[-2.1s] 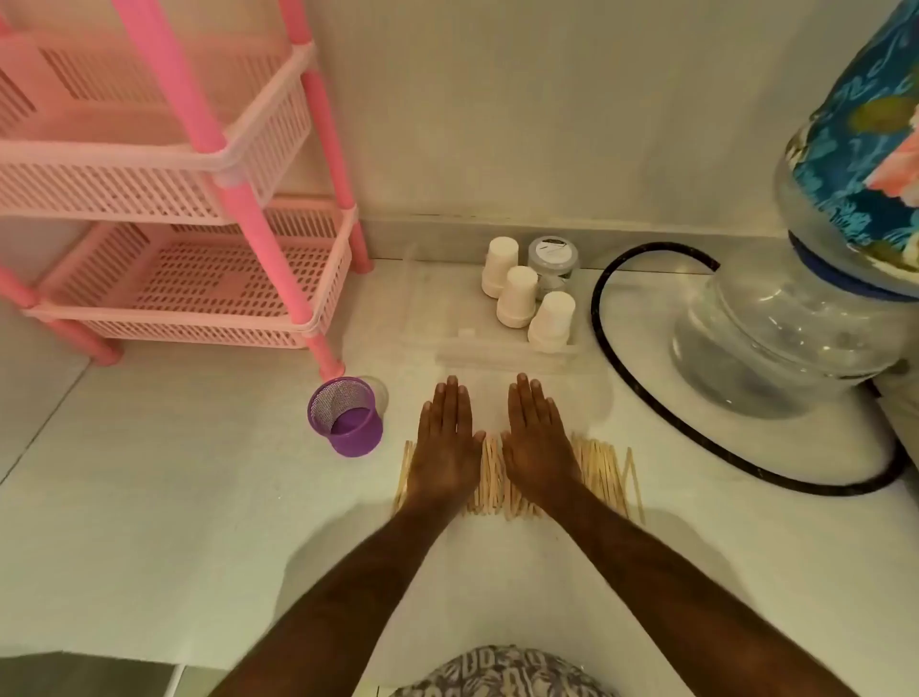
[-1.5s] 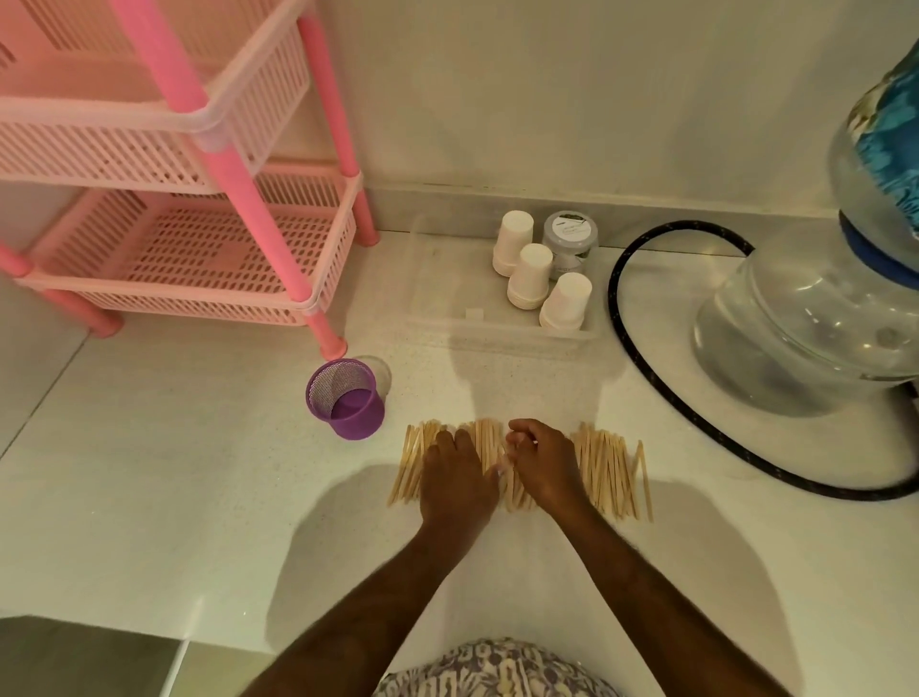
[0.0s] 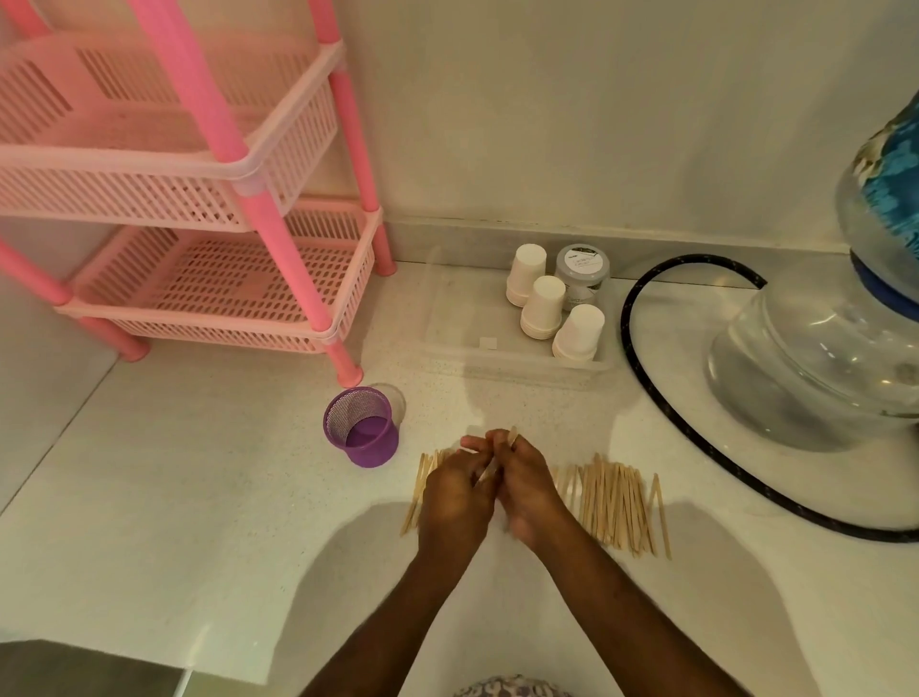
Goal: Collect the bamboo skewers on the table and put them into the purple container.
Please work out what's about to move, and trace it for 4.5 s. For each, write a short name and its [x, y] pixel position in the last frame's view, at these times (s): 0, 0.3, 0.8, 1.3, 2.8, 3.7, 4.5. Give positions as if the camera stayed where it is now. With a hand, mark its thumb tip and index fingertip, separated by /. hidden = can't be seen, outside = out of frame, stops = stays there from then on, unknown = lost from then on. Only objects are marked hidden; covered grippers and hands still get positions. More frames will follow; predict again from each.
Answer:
bunch of bamboo skewers: [497, 457] [488, 449] [462, 460] [477, 419] [350, 416] stops
bunch of bamboo skewers: hidden hidden hidden hidden [428, 500] [458, 489] [464, 498]
left hand: [493, 462]/[499, 451] [437, 459]/[467, 453] [430, 456]/[458, 464] [458, 458]/[457, 441] [369, 440]/[313, 396] [457, 490]/[441, 479] [453, 482]/[448, 482]
right hand: [498, 431]/[480, 437] [495, 416]/[480, 419] [454, 444]/[436, 443] [472, 401]/[456, 403] [368, 383]/[360, 374] [486, 477]/[465, 450] [471, 468]/[464, 462]

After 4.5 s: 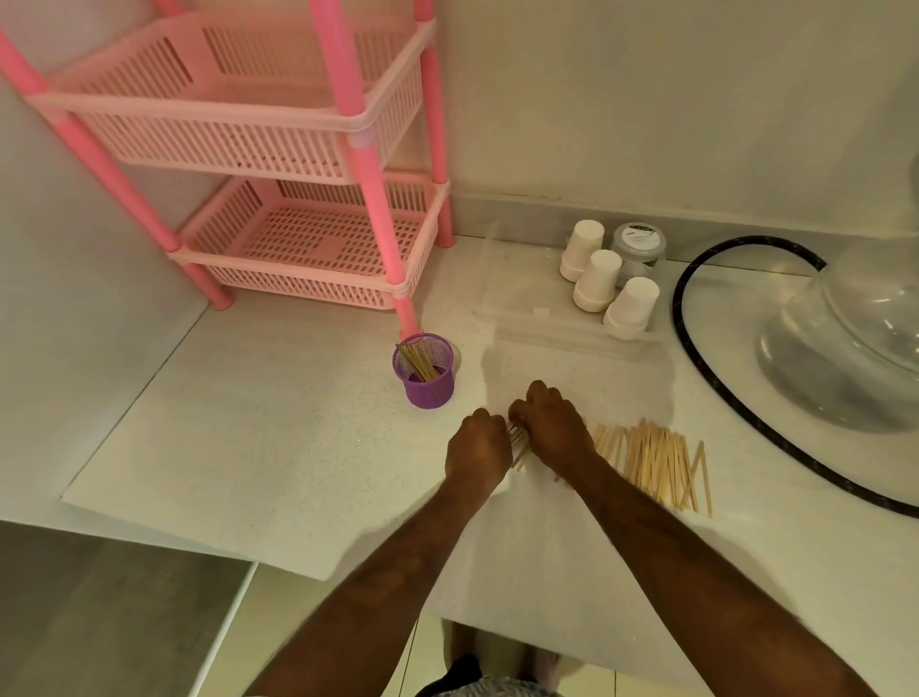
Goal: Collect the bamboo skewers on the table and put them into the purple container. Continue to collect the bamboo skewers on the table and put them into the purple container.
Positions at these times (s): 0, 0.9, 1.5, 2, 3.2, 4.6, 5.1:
bunch of bamboo skewers: [517, 443] [514, 403] [522, 398] [521, 406] [435, 339] hidden hidden
left hand: [507, 429]/[501, 430] [508, 414]/[509, 415] [468, 400]/[508, 398] [474, 399]/[517, 389] [455, 371]/[417, 337] [481, 364]/[449, 314] [514, 416]/[496, 389]
right hand: [523, 419]/[516, 415] [542, 391]/[544, 376] [530, 366]/[515, 360] [537, 351]/[515, 371] [448, 311]/[441, 312] [513, 347]/[507, 329] [540, 409]/[526, 385]

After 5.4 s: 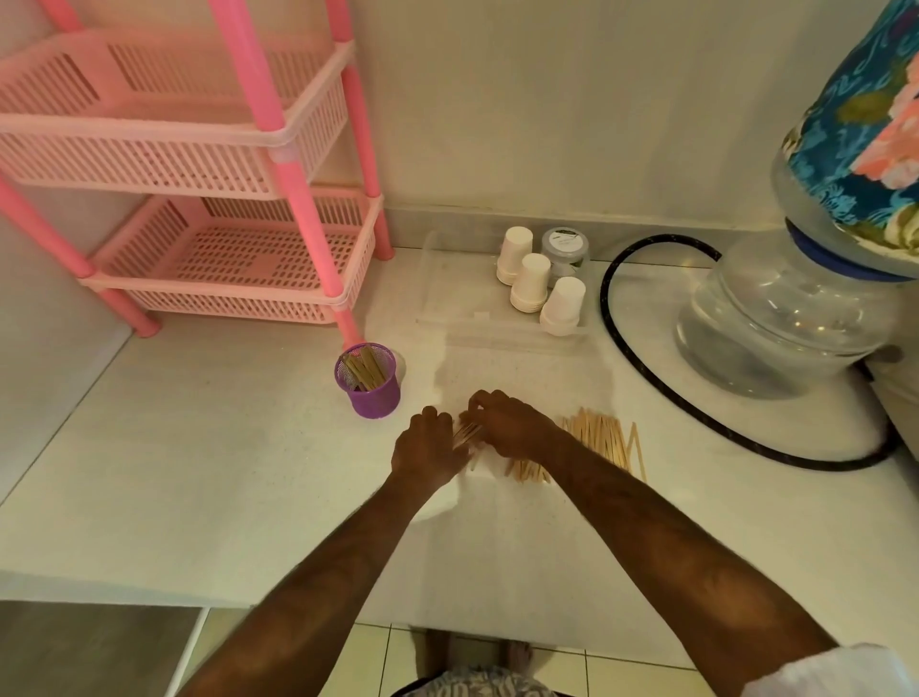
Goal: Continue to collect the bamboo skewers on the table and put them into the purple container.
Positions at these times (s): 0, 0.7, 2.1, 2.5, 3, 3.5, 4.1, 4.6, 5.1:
bunch of bamboo skewers: [465, 435] [459, 433] [462, 388] [468, 372] [452, 372] [454, 371] [446, 335] [417, 332] [360, 368]
left hand: [470, 443]/[445, 429] [458, 434]/[455, 433] [460, 395]/[459, 402] [450, 388]/[457, 392] [407, 379]/[453, 368] [440, 376]/[460, 367] [428, 369]/[430, 361] [401, 358]/[384, 345] [393, 381]/[361, 359]
right hand: [488, 436]/[466, 413] [467, 420]/[461, 424] [462, 381]/[453, 387] [464, 365]/[460, 369] [453, 353]/[449, 343] [463, 345]/[446, 345] [452, 318]/[450, 310] [432, 305]/[426, 299] [363, 349]/[361, 348]

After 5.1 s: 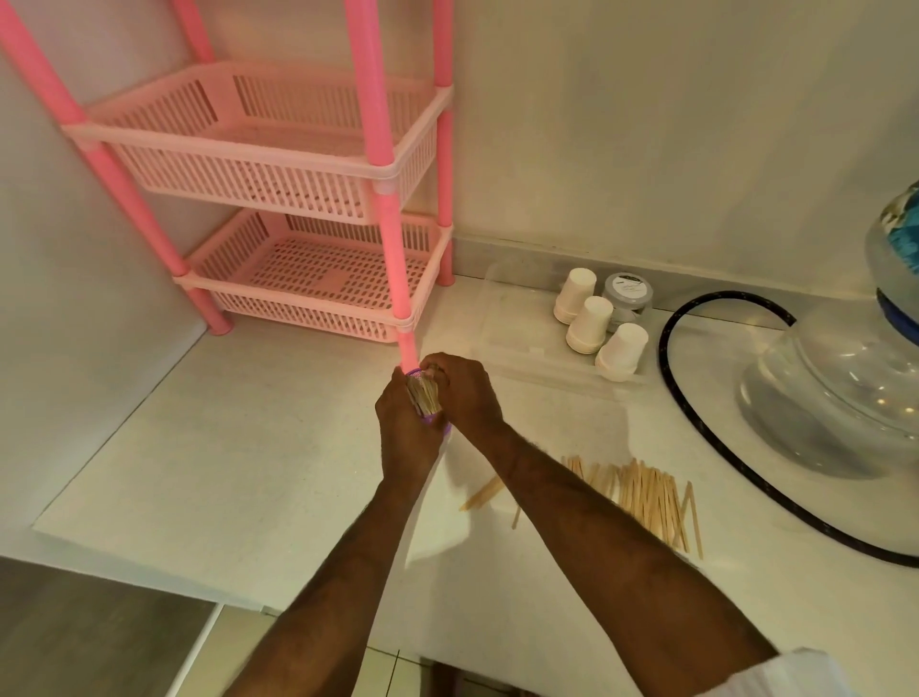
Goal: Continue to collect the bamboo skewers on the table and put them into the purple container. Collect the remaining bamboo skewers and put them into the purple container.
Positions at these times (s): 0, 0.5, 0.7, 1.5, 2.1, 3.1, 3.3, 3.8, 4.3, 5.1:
bunch of bamboo skewers: hidden hidden hidden [555, 487] [555, 486] [553, 467] [554, 465] [546, 459] [549, 443] [560, 417]
left hand: [452, 409]/[424, 384] [453, 414]/[429, 386] [457, 411]/[419, 376] [521, 458]/[498, 447] [537, 476]/[521, 466] [531, 479]/[528, 475] [530, 478]/[531, 476] [527, 477]/[531, 475] [555, 431]/[540, 458] [540, 416]/[543, 418]
right hand: [428, 374]/[424, 372] [420, 385]/[425, 374] [434, 380]/[436, 359] [577, 438]/[568, 404] [575, 481]/[574, 466] [567, 470]/[565, 453] [567, 469]/[564, 451] [569, 454]/[573, 434] [551, 428]/[542, 433] [557, 410]/[557, 402]

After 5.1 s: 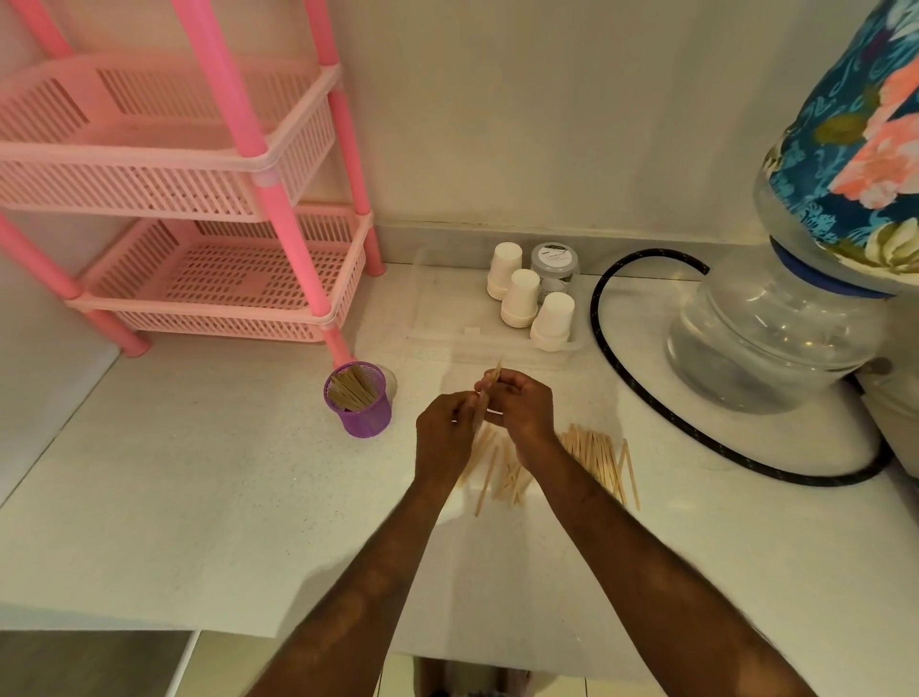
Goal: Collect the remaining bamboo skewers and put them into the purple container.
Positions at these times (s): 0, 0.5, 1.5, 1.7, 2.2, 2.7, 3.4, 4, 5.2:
bunch of bamboo skewers: [485, 395] [467, 393] [463, 395] [460, 400] [477, 393] [461, 376] [386, 351] [343, 393] hidden
left hand: [468, 396]/[474, 398] [410, 394]/[452, 386] [425, 394]/[461, 384] [426, 395]/[463, 386] [456, 394]/[476, 394] [439, 404]/[450, 400] [370, 384]/[362, 380] [383, 405]/[346, 382] [442, 393]/[417, 350]
right hand: [484, 388]/[482, 380] [473, 376]/[473, 367] [483, 336]/[454, 368] [468, 352]/[452, 379] [512, 337]/[477, 367] [482, 327]/[450, 347] [401, 320]/[391, 317] [341, 377]/[342, 369] [482, 390]/[492, 359]

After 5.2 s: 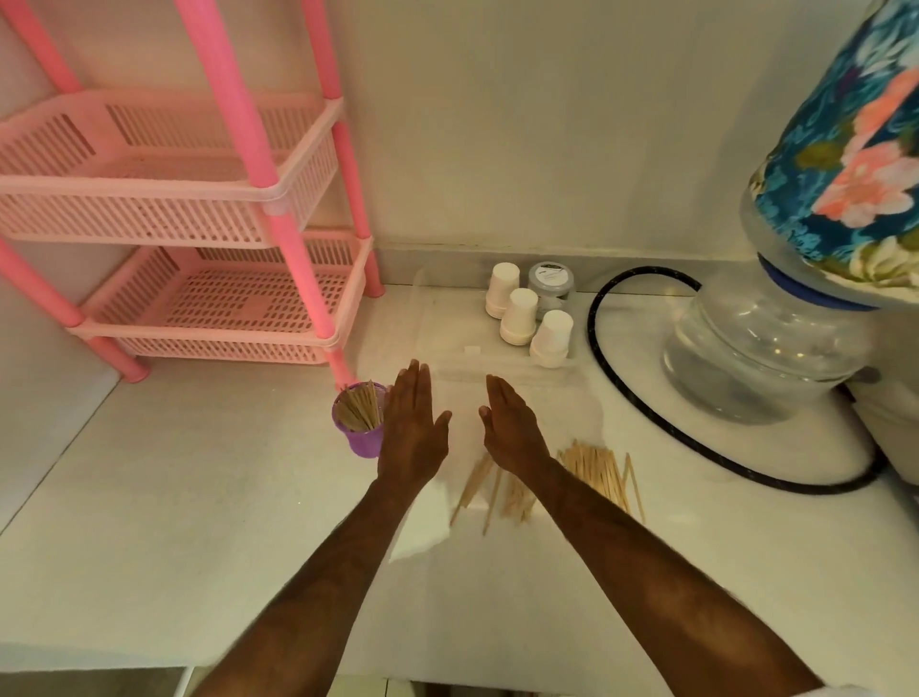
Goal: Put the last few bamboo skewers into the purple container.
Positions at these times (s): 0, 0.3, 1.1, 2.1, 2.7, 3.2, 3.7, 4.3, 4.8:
bunch of bamboo skewers: [491, 492] [491, 492] [518, 484] [499, 481] [497, 479] [500, 480] [499, 476] [502, 471] [503, 429]
left hand: [446, 411]/[420, 369] [444, 413]/[415, 371] [527, 496]/[489, 479] [484, 483]/[486, 473] [491, 476]/[491, 474] [490, 478]/[489, 477] [490, 474]/[489, 473] [489, 476]/[483, 472] [499, 451]/[492, 464]
right hand: [485, 407]/[493, 376] [521, 421]/[528, 390] [536, 485]/[516, 439] [522, 478]/[506, 473] [514, 475]/[508, 473] [514, 476]/[509, 473] [510, 476]/[509, 470] [510, 465]/[502, 445] [521, 412]/[501, 419]

